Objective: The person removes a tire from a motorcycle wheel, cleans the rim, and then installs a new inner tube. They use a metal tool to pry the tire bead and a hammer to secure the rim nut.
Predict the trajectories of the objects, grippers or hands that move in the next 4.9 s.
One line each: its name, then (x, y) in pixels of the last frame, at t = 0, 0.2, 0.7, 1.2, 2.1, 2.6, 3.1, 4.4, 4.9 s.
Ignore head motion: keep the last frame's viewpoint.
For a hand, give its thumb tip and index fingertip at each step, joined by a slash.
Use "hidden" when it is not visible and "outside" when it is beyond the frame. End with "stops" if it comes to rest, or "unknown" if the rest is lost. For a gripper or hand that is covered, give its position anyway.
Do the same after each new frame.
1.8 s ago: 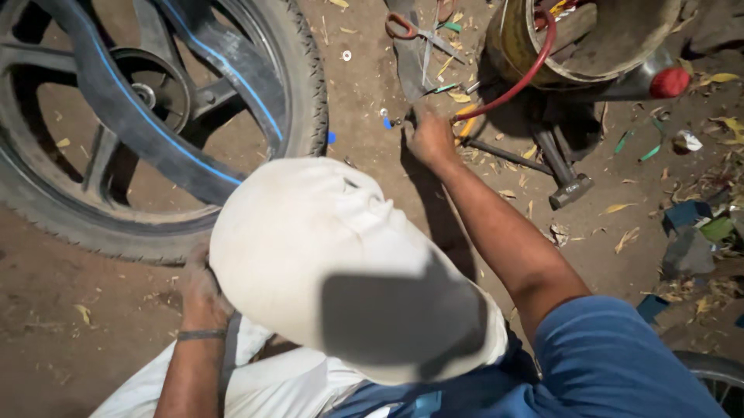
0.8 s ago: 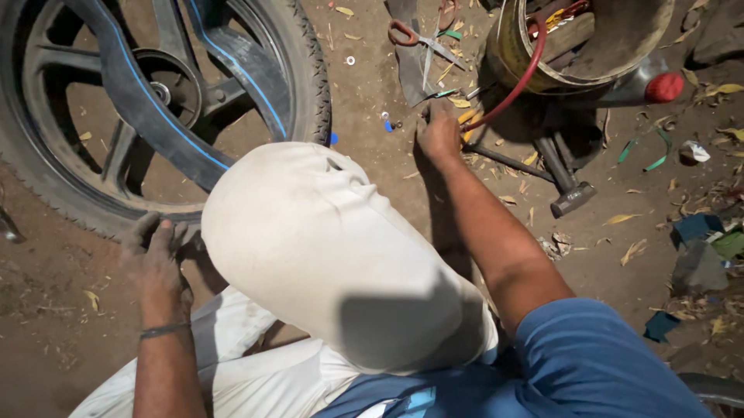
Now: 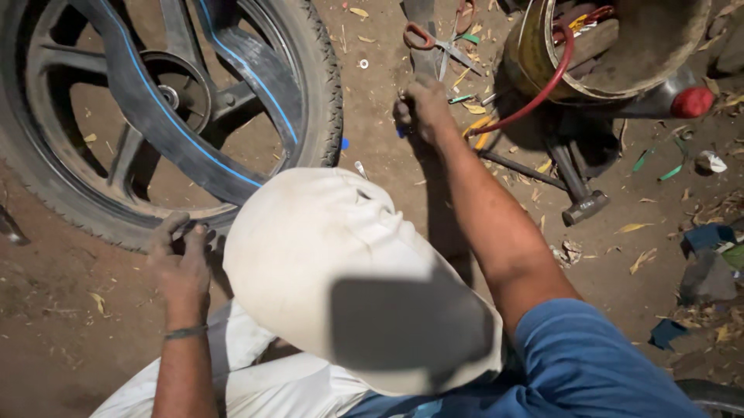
left hand: (198, 229)/(187, 216) (204, 229)/(197, 218) (214, 229)/(204, 218) (219, 241)/(208, 218) (186, 205)/(174, 195) (212, 131)/(183, 95) (259, 149)/(259, 136) (266, 132)/(266, 131) (273, 132)/(274, 132)
right hand: (398, 86)/(398, 89) (360, 55)/(367, 55) (434, 43)/(432, 44) (550, 51)/(569, 46) (442, 62)/(454, 45) unknown

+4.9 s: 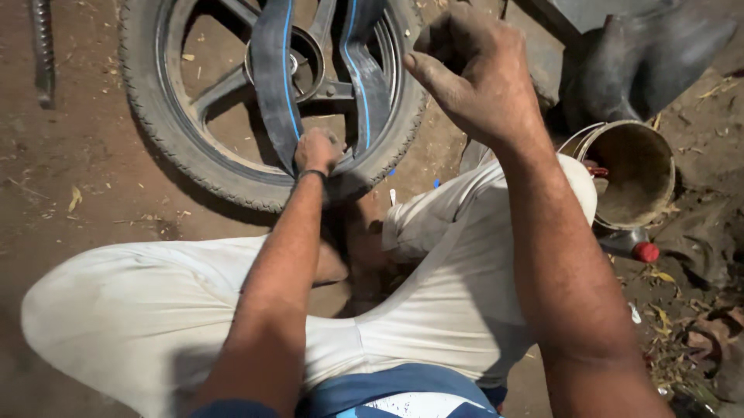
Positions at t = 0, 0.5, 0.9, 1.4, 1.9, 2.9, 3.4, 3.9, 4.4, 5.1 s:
left hand: (338, 138)/(337, 139) (341, 141)/(334, 139) (339, 146)/(337, 140) (346, 142)/(344, 139) (348, 148)/(350, 142) (347, 150)/(337, 142) (346, 153)/(342, 146) (344, 151)/(343, 143) (346, 147)/(332, 141) (349, 154)/(345, 146)
right hand: (410, 58)/(428, 53) (412, 61)/(429, 50) (413, 64)/(431, 55) (411, 67)/(430, 49) (407, 69)/(422, 47) (412, 73)/(424, 55) (405, 69)/(422, 54) (411, 75)/(422, 57) (406, 76)/(418, 63) (412, 78)/(425, 61)

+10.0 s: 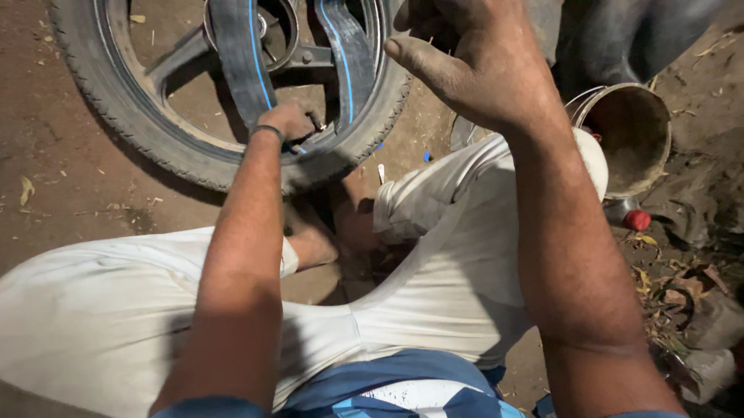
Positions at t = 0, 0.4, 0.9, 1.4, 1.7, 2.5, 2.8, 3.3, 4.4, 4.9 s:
motorcycle wheel with tire: (255, 26) (247, 41) (227, 92) (188, 86) (183, 88) (120, 112) (122, 140) (129, 149) (117, 113) (153, 99)
black inner tube with blue stripe: (239, 46) (226, 61) (191, 98) (150, 94) (118, 117) (60, 120) (69, 151) (76, 156) (95, 94) (155, 76)
left hand: (322, 127)/(326, 122) (297, 113)/(285, 106) (308, 109)/(290, 98) (301, 100)/(292, 94) (297, 104)/(291, 101) (305, 113)/(303, 110) (319, 143)/(308, 129) (299, 136)/(289, 118) (242, 121)/(218, 103) (278, 110)/(275, 103)
right hand: (398, 47)/(409, 18) (407, 56)/(424, 43) (373, 50)/(389, 31) (376, 67)/(383, 33) (336, 95)/(334, 62) (300, 128)/(294, 115) (316, 173)/(278, 132) (309, 190)/(276, 128) (219, 139)/(224, 127) (312, 137)/(301, 100)

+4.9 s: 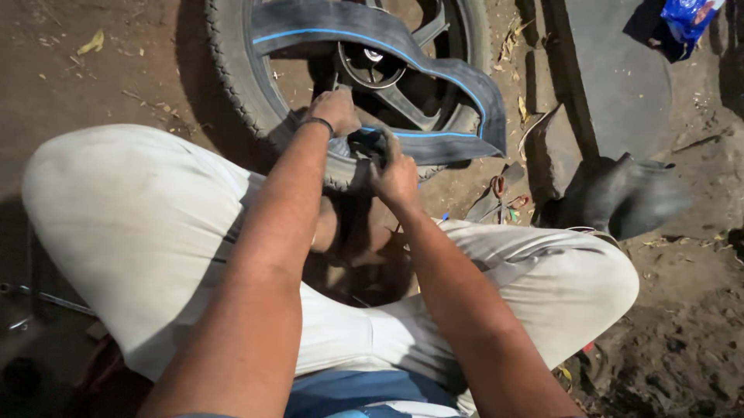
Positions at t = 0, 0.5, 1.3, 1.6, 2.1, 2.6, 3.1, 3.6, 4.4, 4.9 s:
motorcycle wheel with tire: (373, 53) (366, 44) (363, 43) (366, 40) (367, 40) (357, 35) (363, 45) (363, 42) (358, 40) (355, 43)
black inner tube with blue stripe: (401, 41) (376, 22) (366, 15) (369, 12) (381, 19) (362, 9) (385, 36) (380, 31) (381, 38) (380, 47)
left hand: (349, 121)/(346, 114) (360, 95)/(357, 91) (381, 146)/(374, 136) (369, 144)/(360, 127) (369, 155)/(359, 142) (343, 97)/(331, 91) (366, 141)/(355, 136) (347, 173)/(351, 149) (313, 133)/(308, 119) (349, 167)/(345, 153)
right hand: (373, 156)/(385, 123) (356, 137)/(369, 92) (363, 155)/(366, 131) (373, 158)/(381, 142) (360, 174)/(361, 144) (319, 109)/(327, 97) (373, 140)/(375, 129) (358, 176)/(368, 146) (311, 165)/(324, 137) (380, 108)/(401, 105)

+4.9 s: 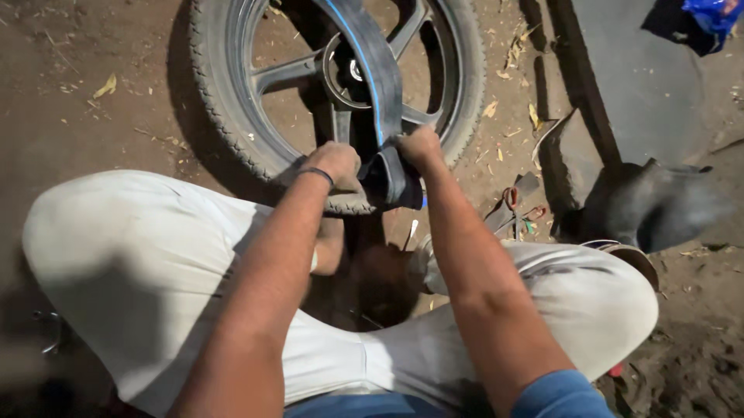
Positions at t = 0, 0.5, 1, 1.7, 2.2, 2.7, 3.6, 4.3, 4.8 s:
black inner tube with blue stripe: (380, 70) (391, 62) (374, 54) (378, 55) (429, 72) (429, 60) (426, 39) (428, 60) (431, 70)
left hand: (354, 192)/(350, 177) (362, 178)/(361, 167) (348, 168)/(349, 158) (320, 125)/(309, 124) (323, 151)/(320, 148) (331, 132)/(333, 129) (342, 181)/(343, 170) (344, 183)/(332, 160) (319, 210)/(318, 181)
right hand: (383, 130)/(405, 125) (521, 28)/(524, 20) (409, 110)/(425, 106) (375, 116)/(400, 107) (443, 73)/(438, 76) (400, 94)/(401, 85) (350, 204)/(351, 156) (350, 208)/(364, 189) (350, 214)/(350, 181)

